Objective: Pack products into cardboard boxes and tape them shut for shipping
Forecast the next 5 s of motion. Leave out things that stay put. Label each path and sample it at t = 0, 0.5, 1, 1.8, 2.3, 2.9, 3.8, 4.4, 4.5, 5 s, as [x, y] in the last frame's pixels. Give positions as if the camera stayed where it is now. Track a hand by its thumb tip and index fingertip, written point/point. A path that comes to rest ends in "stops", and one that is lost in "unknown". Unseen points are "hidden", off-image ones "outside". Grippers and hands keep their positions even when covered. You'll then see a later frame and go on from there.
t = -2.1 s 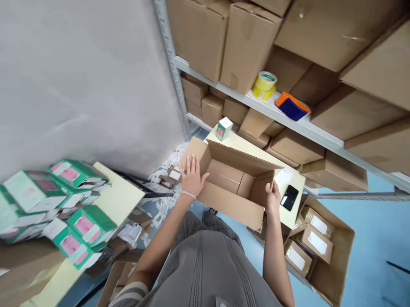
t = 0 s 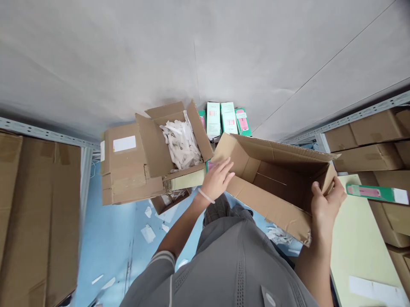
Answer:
long brown cardboard shipping box: [274, 182] [273, 182] [271, 181] [268, 182] [265, 181] stops
bunch of white paper strips: hidden hidden hidden [177, 143] [248, 164] [258, 168] [257, 182] [252, 175] stops
left hand: [233, 173]/[234, 164] [203, 150]/[196, 144] [205, 158]/[203, 154] [181, 145]/[177, 143] [251, 168]/[246, 166] [257, 176]/[254, 174] [256, 180]/[261, 173] [192, 152]/[186, 137] [192, 162]/[189, 146] [189, 165]/[190, 156]
right hand: [314, 183]/[335, 177] [311, 180]/[334, 173] [309, 182]/[332, 173] [307, 179]/[330, 170] [305, 179]/[328, 170] [305, 177]/[326, 168] stops

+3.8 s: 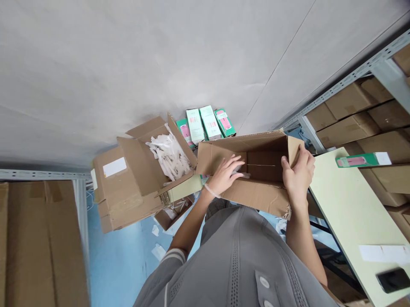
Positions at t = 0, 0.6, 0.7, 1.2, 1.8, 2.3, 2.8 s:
bunch of white paper strips: [243, 175] [239, 170] [238, 169] [237, 170] [238, 168] [242, 171] [252, 172]
bunch of white paper strips: hidden hidden hidden hidden [179, 153] [240, 159] [247, 159]
left hand: [242, 174]/[246, 166] [181, 161]/[172, 147] [184, 171]/[178, 155] [182, 174]/[181, 165] [176, 149]/[173, 148] [237, 154]/[235, 156] [247, 158]/[253, 155]

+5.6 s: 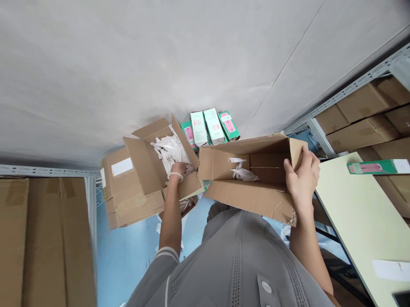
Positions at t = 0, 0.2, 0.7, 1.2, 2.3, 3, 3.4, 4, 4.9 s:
long brown cardboard shipping box: [251, 171] [251, 172] [250, 171] [248, 171] [254, 174] [287, 185] [364, 208] outside outside
bunch of white paper strips: hidden [180, 162] [183, 151] [247, 175] hidden hidden hidden hidden hidden
left hand: [185, 168]/[188, 166] [176, 165]/[180, 161] [175, 159]/[179, 153] [236, 173]/[246, 175] [226, 170]/[222, 159] [255, 175]/[249, 160] [322, 185]/[321, 169] [409, 218]/outside outside
right hand: [286, 159]/[304, 147] [286, 159]/[304, 147] [286, 160]/[302, 146] [287, 161]/[303, 147] [299, 168]/[314, 156] [341, 195]/[341, 186] outside outside outside

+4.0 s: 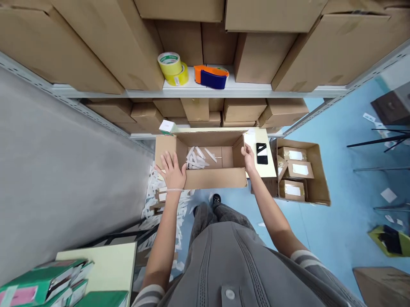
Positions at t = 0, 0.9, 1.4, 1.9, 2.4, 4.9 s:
long brown cardboard shipping box: [206, 159] [207, 148] stops
green and white product carton: [168, 128] [168, 128] [168, 127] [148, 136] [112, 139] hidden
left hand: [185, 165]/[175, 153] [168, 153]/[165, 145] [174, 132]/[168, 122] [147, 136]/[135, 133] [95, 153]/[84, 146] unknown

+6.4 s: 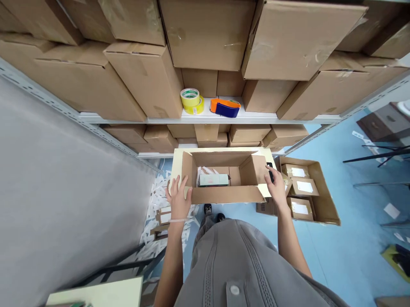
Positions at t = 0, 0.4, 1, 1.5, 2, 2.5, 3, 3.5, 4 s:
long brown cardboard shipping box: [223, 175] [218, 174] [229, 169] [229, 171] [228, 174] [226, 172] [222, 172] stops
left hand: [189, 188]/[187, 178] [188, 190]/[188, 180] [199, 189]/[198, 180] [210, 197]/[206, 180] [212, 196]/[206, 178] [204, 171]/[197, 154] [202, 168]/[195, 151] [204, 200]/[200, 172] [203, 192]/[198, 171]
right hand: [265, 175]/[264, 167] [237, 164]/[233, 154] [240, 158]/[238, 144] [243, 158]/[241, 145] [254, 166]/[251, 154] [265, 179]/[269, 168] [246, 180]/[247, 168] [238, 181]/[239, 171] [242, 177]/[241, 168]

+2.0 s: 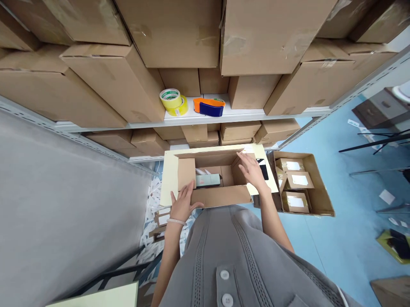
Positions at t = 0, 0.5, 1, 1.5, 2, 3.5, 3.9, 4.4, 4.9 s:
long brown cardboard shipping box: [215, 177] [213, 174] [209, 175] [209, 175] [209, 174] [210, 170] stops
left hand: [200, 199]/[193, 181] [190, 174]/[182, 157] [189, 172]/[180, 155] [191, 205]/[187, 176] [189, 197]/[185, 175] [183, 177]/[175, 171] [182, 177]/[177, 172] [199, 172]/[193, 161] [210, 178]/[207, 165]
right hand: [242, 166]/[238, 154] [254, 178]/[257, 166] [233, 182]/[234, 169] [226, 183]/[227, 172] [229, 178]/[228, 169] [220, 160]/[218, 146] [219, 178]/[218, 165] [218, 176]/[218, 163] [215, 159]/[213, 148]

